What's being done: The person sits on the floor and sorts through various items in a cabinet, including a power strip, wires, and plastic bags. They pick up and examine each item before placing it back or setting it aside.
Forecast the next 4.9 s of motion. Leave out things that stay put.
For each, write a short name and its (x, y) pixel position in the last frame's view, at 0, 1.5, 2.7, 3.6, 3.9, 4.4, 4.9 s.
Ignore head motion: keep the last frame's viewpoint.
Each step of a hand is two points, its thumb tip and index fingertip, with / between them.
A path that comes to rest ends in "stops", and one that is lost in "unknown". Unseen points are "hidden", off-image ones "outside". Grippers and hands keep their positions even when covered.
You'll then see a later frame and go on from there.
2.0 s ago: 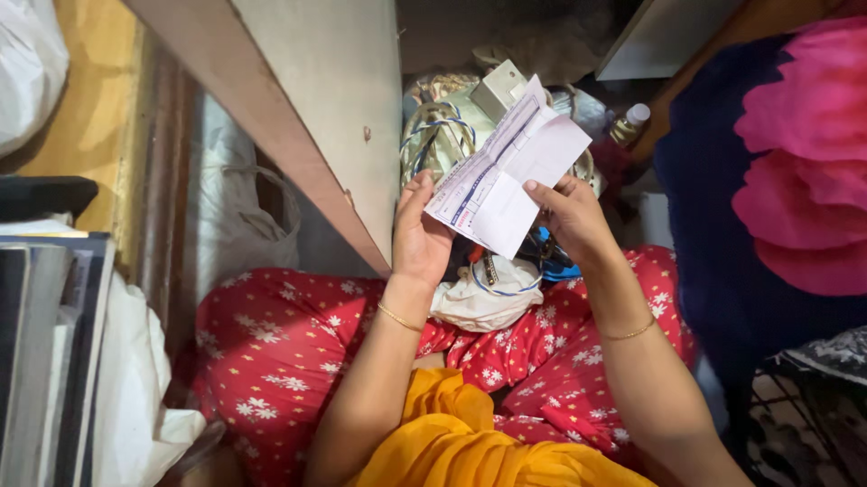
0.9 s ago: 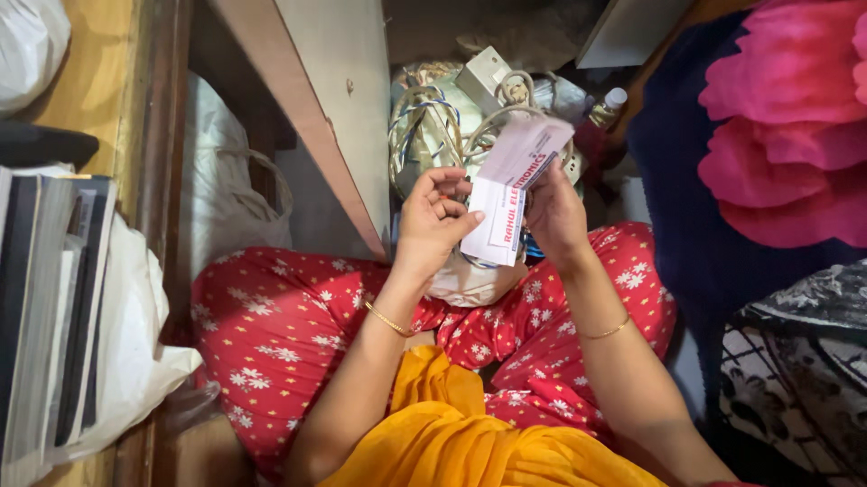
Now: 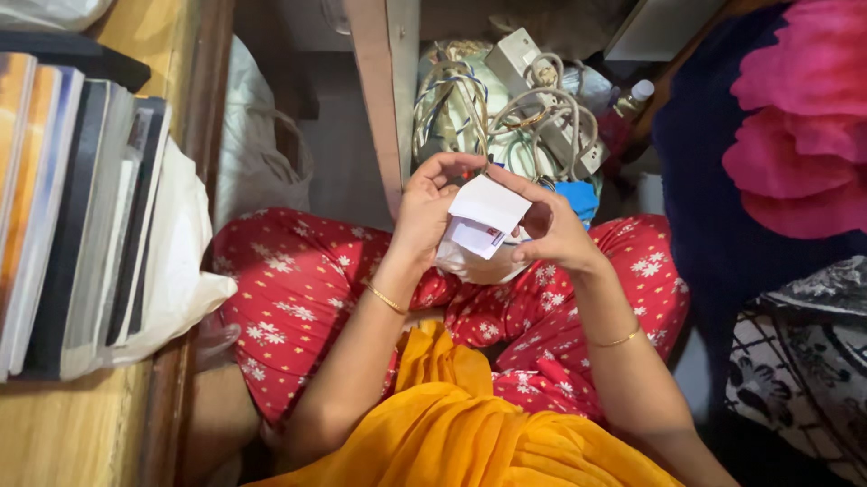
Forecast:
beige cleaning cloth: hidden hidden hidden hidden (558, 70) outside outside
left hand: (473, 188)/(473, 161) (469, 194)/(477, 188) (477, 162)/(475, 139) (526, 71)/(517, 55) outside outside outside

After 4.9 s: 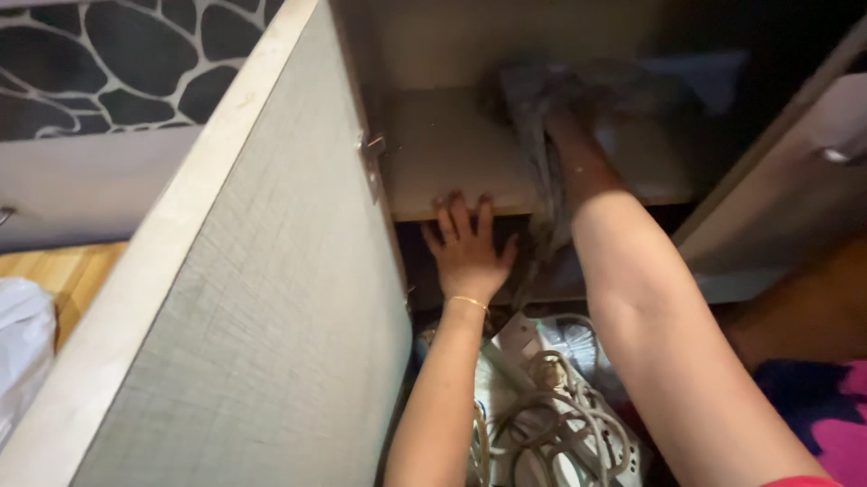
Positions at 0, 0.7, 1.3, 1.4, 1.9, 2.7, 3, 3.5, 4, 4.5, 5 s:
beige cleaning cloth: (542, 122) (435, 168) (535, 225) (569, 245) (580, 186) (566, 135) (582, 140) (591, 159) (591, 159) (621, 157) (612, 243)
cabinet door with metal handle: (793, 176) (793, 176) (793, 176) (793, 176) (793, 176) hidden hidden (756, 184) (807, 146) stops
left hand: (515, 239)/(485, 194) (510, 266)/(492, 209) (508, 305)/(474, 282) (505, 303)/(466, 278) (491, 271)/(465, 248) (511, 173)/(471, 120) (521, 175)/(480, 117) (507, 178)/(476, 122) (524, 187)/(506, 134) (654, 136)/(641, 93) (674, 143)/(675, 124)
right hand: (499, 119)/(503, 105) (422, 153)/(420, 137) (519, 207)/(518, 185) (545, 217)/(545, 194) (576, 145)/(590, 107) (542, 141)/(556, 121) (569, 152)/(579, 124) (677, 135)/(719, 126) (607, 228)/(633, 219) (614, 237)/(612, 230) (629, 228)/(621, 228)

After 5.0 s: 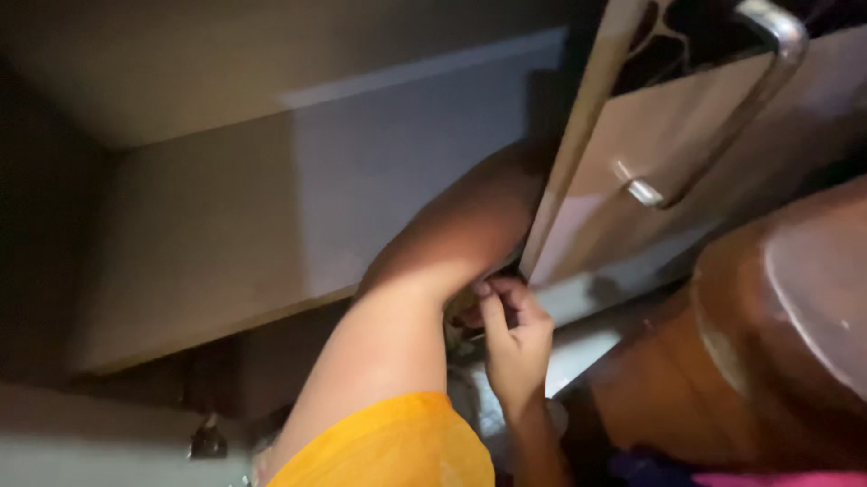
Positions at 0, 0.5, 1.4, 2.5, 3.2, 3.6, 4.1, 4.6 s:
beige cleaning cloth: (463, 322) (455, 271) outside (242, 176) (213, 312) (393, 346) (458, 254) (344, 321)
left hand: (531, 145)/(530, 115) (527, 182)/(563, 171) (301, 472)/(324, 423) (223, 426)/(210, 382) (222, 431)/(220, 397) (319, 418)/(289, 384) (383, 408)/(324, 378) (328, 429)/(288, 397)
right hand: (482, 294)/(475, 292) (455, 299)/(450, 307) (402, 403)/(388, 363) (165, 125)/(186, 94) (156, 213)/(157, 202) (476, 226)/(445, 217) (408, 268)/(427, 258) (286, 293)/(295, 281)

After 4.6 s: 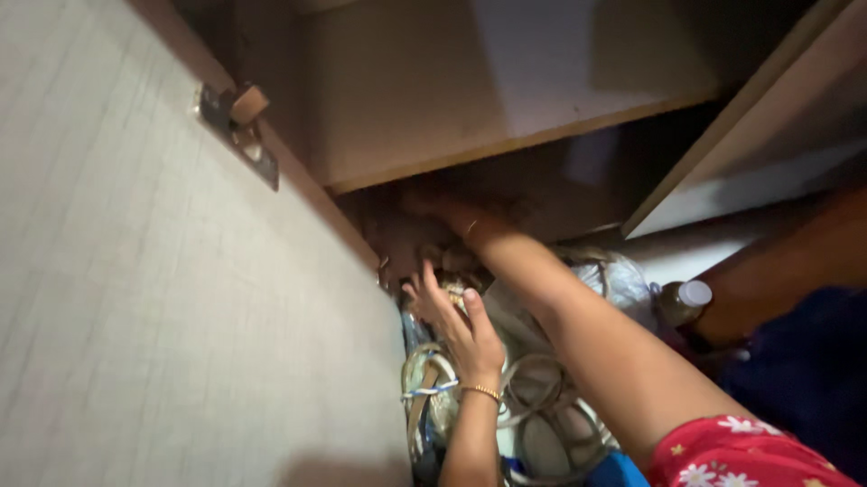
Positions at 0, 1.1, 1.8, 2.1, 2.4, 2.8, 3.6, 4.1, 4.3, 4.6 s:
beige cleaning cloth: (454, 223) (539, 195) (538, 203) (553, 181) (527, 174) (535, 164) (599, 178) (633, 208) (661, 223) (655, 218)
left hand: (470, 291)/(425, 266) (493, 317)/(433, 278) (489, 292)/(441, 265) (491, 285)/(444, 262) (471, 297)/(424, 270) (482, 288)/(438, 262) (480, 288)/(437, 257) (491, 299)/(450, 270) (496, 302)/(455, 271) (495, 307)/(461, 274)
right hand: (396, 195)/(402, 187) (518, 137)/(527, 134) (526, 151)/(523, 129) (511, 143)/(512, 125) (537, 156)/(541, 140) (527, 193)/(532, 180) (669, 159)/(655, 215) (746, 161)/(694, 163) (779, 183)/(711, 161) (741, 190)/(683, 166)

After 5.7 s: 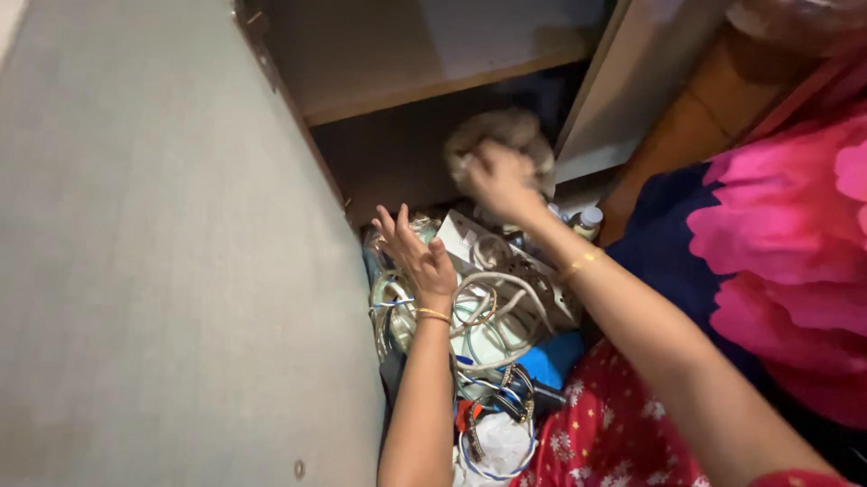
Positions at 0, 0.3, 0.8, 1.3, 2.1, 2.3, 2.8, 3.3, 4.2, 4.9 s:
beige cleaning cloth: (499, 146) (478, 137) (512, 176) (470, 140) (459, 182) (459, 182) (459, 182) (459, 182) hidden (408, 169)
cabinet door with metal handle: (637, 81) (637, 81) (637, 81) (637, 81) (627, 68) (643, 89) (654, 69) (645, 68) (628, 67) (628, 67)
left hand: (433, 238)/(401, 205) (423, 237)/(393, 206) (435, 231)/(400, 205) (431, 233)/(396, 203) (428, 237)/(396, 206) (428, 235)/(397, 204) (435, 219)/(407, 196) stops
right hand: (474, 171)/(478, 161) (449, 173)/(445, 147) (444, 144)/(451, 131) (453, 165)/(461, 164) (540, 163)/(544, 163) (550, 171)/(552, 167) (550, 169)/(553, 163) (531, 172)/(535, 168) (414, 154)/(416, 140) (411, 210)/(379, 197)

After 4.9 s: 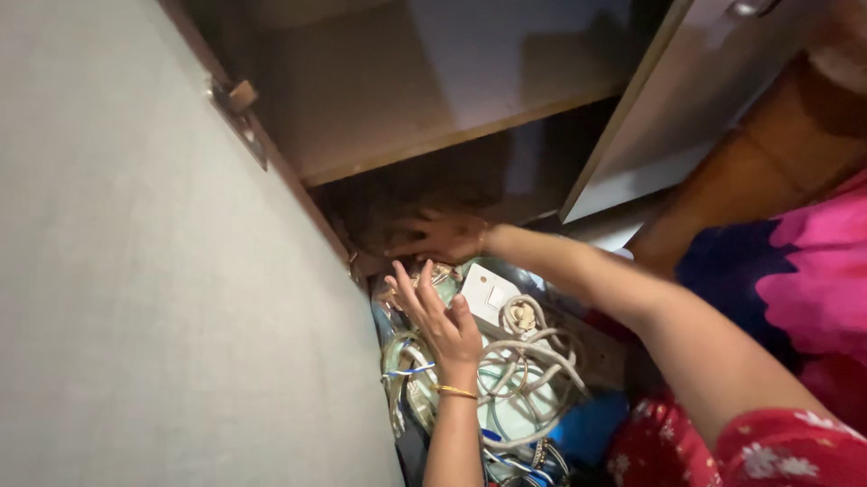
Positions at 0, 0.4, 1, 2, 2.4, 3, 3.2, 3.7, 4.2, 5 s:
beige cleaning cloth: (420, 216) hidden hidden (443, 223) (615, 155) (707, 227) (508, 300) (564, 389) (443, 378) (391, 443)
left hand: (455, 295)/(427, 261) (457, 283)/(421, 253) (457, 279)/(420, 251) (461, 292)/(422, 260) (473, 292)/(434, 262) (498, 313)/(445, 259) (501, 324)/(456, 276) (519, 430)/(472, 334) (384, 462)/(366, 393) (397, 464)/(405, 400)
right hand: (424, 258)/(389, 247) (441, 195)/(427, 170) (439, 193)/(439, 163) (447, 207)/(445, 200) (657, 48)/(626, 65) (743, 87)/(697, 105) (560, 205)/(546, 217) (575, 421)/(584, 308) (434, 435)/(463, 353) (393, 454)/(398, 397)

